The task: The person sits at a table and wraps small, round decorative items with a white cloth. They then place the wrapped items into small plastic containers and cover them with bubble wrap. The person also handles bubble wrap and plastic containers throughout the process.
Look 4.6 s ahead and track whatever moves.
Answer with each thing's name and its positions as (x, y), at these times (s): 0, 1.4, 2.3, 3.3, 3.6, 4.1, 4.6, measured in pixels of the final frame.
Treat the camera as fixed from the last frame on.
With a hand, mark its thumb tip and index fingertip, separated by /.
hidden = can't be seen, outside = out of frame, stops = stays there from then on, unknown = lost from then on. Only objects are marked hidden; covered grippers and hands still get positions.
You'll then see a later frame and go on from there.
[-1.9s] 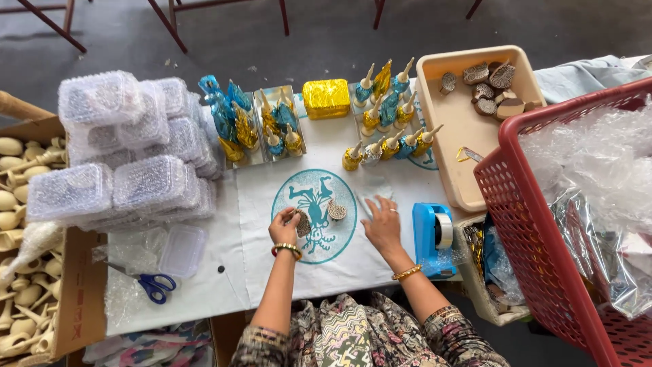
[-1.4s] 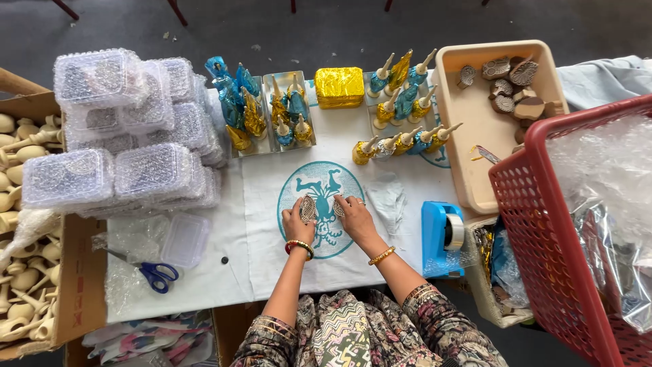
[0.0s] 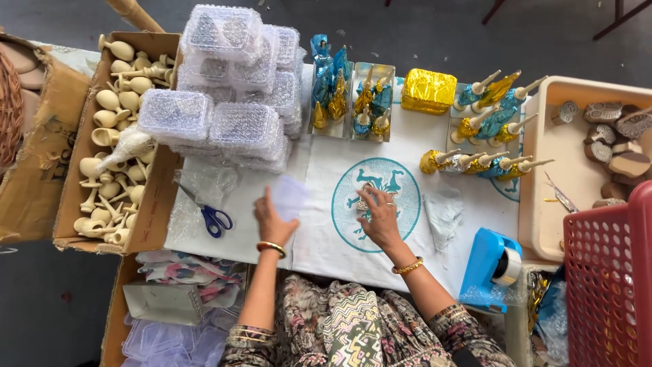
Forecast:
carved wooden stamp block: (364, 207) hidden hidden (332, 193) stops
carved wooden stamp block: hidden (389, 202) (389, 202) (355, 194) (354, 195) (368, 190) (380, 185)
small clear plastic container: (288, 197) (321, 188) (332, 194) (340, 192) (341, 191) (347, 194) (370, 185)
left hand: (295, 220)/(265, 185) (320, 201)/(309, 168) (329, 182)/(327, 178) (326, 168)/(320, 175) (327, 171)/(324, 169) (322, 220)/(335, 209) (349, 208)/(355, 185)
right hand: (360, 221)/(358, 191) (360, 214)/(355, 185) (339, 209)/(333, 194) (346, 201)/(355, 179) (348, 204)/(355, 184) (357, 223)/(352, 193) (371, 215)/(383, 188)

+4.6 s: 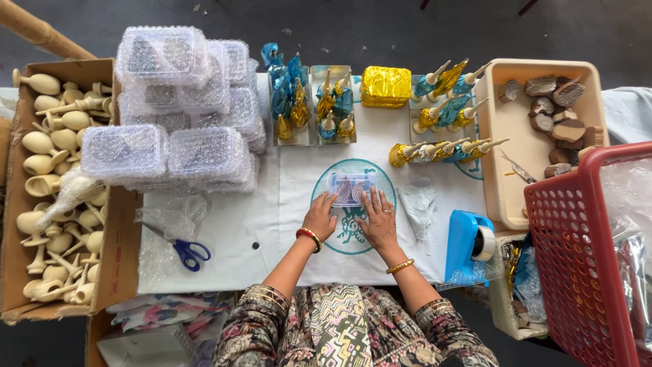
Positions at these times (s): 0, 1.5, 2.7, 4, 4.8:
small clear plastic container: (349, 190) (369, 191) stops
bubble wrap sheet: (171, 232) hidden hidden (187, 221) (278, 226)
blue-handled scissors: (181, 248) hidden hidden (175, 225) (218, 257)
left hand: (333, 217)/(336, 193) (336, 216)/(324, 183) (380, 263)/(384, 241) (219, 214)/(201, 204) (276, 242)/(259, 220)
right hand: (356, 220)/(363, 191) (424, 235)/(424, 217) outside (513, 214)/(515, 209) (353, 254)/(354, 205)

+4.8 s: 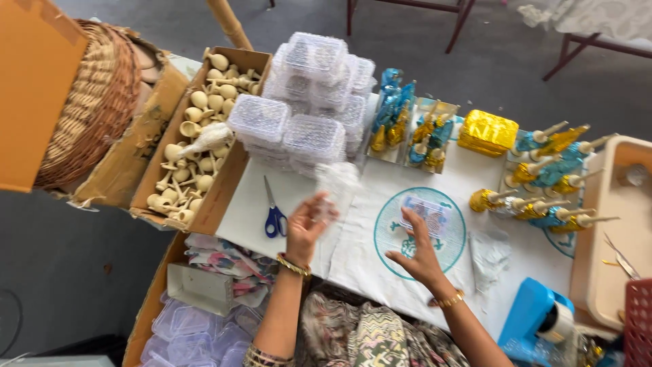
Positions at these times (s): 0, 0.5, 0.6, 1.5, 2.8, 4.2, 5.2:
bubble wrap sheet: (335, 189) (368, 223) (365, 228) (385, 241) (379, 234) (387, 236) (378, 224)
left hand: (324, 215)/(318, 191) (349, 236)/(337, 201) (356, 246)/(346, 217) (355, 263)/(354, 252) (338, 230)/(341, 233) (341, 246)/(341, 246) (319, 227)/(321, 220)
right hand: (386, 254)/(403, 211) (391, 239)/(388, 226) (397, 234)/(396, 225) (418, 238)/(415, 226) (415, 238)/(415, 227) (448, 204)/(446, 200) (432, 217)/(432, 205)

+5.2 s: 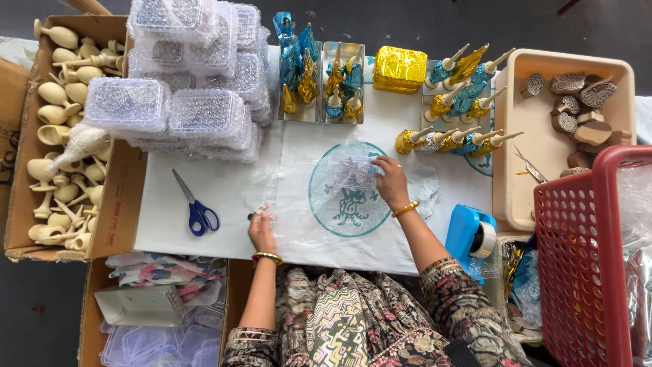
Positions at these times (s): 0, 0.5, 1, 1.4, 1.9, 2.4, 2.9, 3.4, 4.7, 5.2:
small clear plastic container: (354, 172) (357, 177) (419, 180) (350, 168) (339, 179) stops
bubble wrap sheet: (326, 194) (318, 190) (334, 181) (329, 185) (327, 182) (327, 179) (327, 180) (325, 183) stops
left hand: (266, 211)/(267, 203) (309, 219)/(303, 194) (352, 215)/(342, 172) (332, 213)/(319, 183) (289, 178)/(278, 167) (277, 163)/(273, 165) (283, 185)/(273, 173) (290, 188)/(272, 172) (254, 185)/(255, 186) (274, 189)/(274, 190)
right hand: (376, 173)/(374, 161) (361, 194)/(373, 159) (419, 189)/(426, 178) (356, 185)/(362, 165) (352, 195)/(336, 180) (345, 198)/(326, 176) (343, 208)/(327, 178) (297, 179)/(280, 169) (319, 187)/(316, 187) (310, 202)/(300, 187)

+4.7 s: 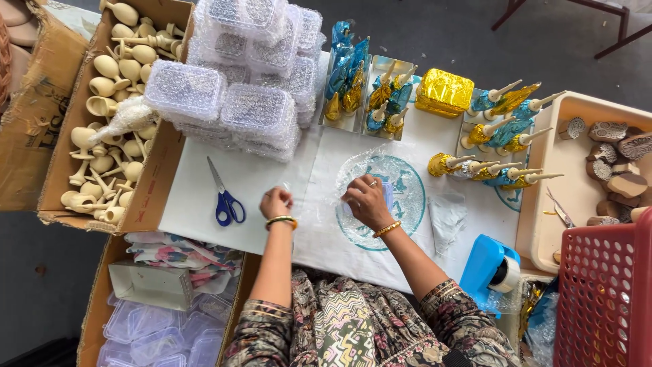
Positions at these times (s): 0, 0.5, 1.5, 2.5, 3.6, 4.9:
small clear plastic container: (369, 198) (369, 198) (369, 198) (369, 198) (371, 201) (369, 215)
bubble wrap sheet: (351, 196) (349, 196) (361, 206) (352, 203) (350, 185) (365, 204)
left hand: (278, 187)/(279, 189) (303, 196)/(302, 197) (338, 250)/(356, 232) (349, 240)/(349, 233) (364, 220)/(370, 199) (335, 197)/(350, 195)
right hand: (347, 200)/(345, 201) (336, 214)/(328, 198) (404, 252)/(400, 231) (378, 241)/(375, 221) (390, 189)/(387, 181) (372, 215)/(370, 209)

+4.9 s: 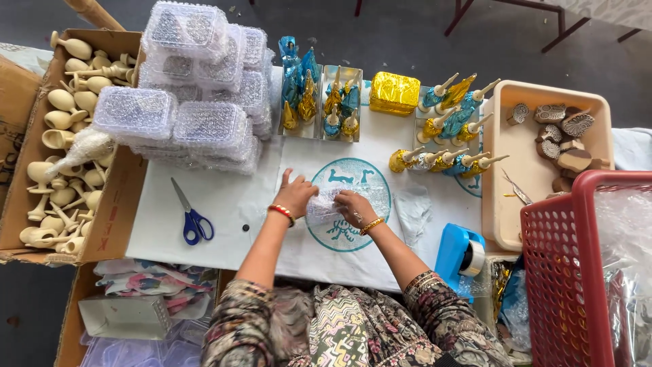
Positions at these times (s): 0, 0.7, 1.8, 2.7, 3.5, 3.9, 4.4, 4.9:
left hand: (302, 197)/(317, 193) (312, 224)/(313, 217) (320, 220)/(338, 210) (341, 208)/(340, 207) (345, 206)/(338, 209) (344, 204)/(345, 202) (337, 201)/(338, 202) (343, 226)/(344, 216)
right hand: (340, 210)/(337, 204) (343, 212)/(334, 212) (355, 218)/(346, 212) (350, 201)/(351, 203) (347, 211)/(347, 196) (348, 207)/(352, 203) (365, 209)/(363, 204) (358, 222)/(345, 207)

